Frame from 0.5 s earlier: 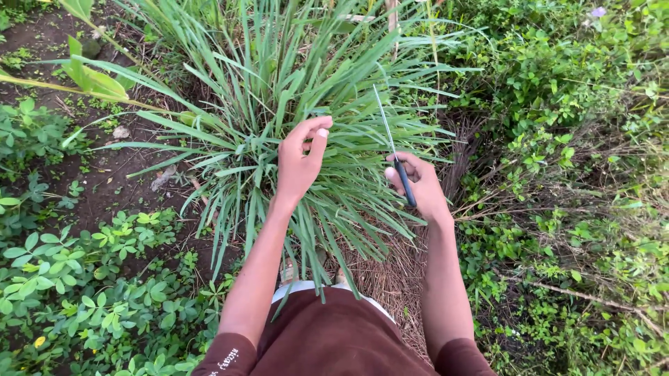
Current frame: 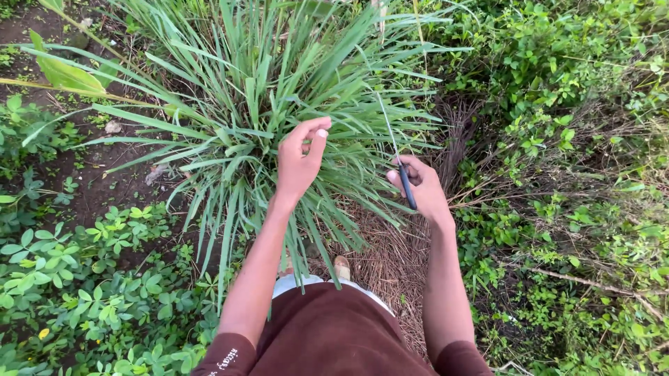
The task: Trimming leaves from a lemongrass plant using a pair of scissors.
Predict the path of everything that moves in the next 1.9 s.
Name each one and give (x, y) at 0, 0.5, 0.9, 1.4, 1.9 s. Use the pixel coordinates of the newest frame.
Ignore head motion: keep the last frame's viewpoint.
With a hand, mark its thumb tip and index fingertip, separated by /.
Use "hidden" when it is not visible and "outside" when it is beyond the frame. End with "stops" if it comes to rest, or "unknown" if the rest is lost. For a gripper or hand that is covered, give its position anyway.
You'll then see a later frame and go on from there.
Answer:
black-handled scissors: (399, 161) (380, 163) (366, 147) (358, 140) (349, 148)
left hand: (323, 132)/(327, 120) (316, 139)/(317, 126) (297, 135)/(298, 120) (294, 126)/(296, 113) (279, 126)/(282, 112)
right hand: (389, 177)/(392, 164) (371, 181)/(383, 163) (356, 167)/(372, 146) (348, 158)/(363, 142) (340, 167)/(347, 150)

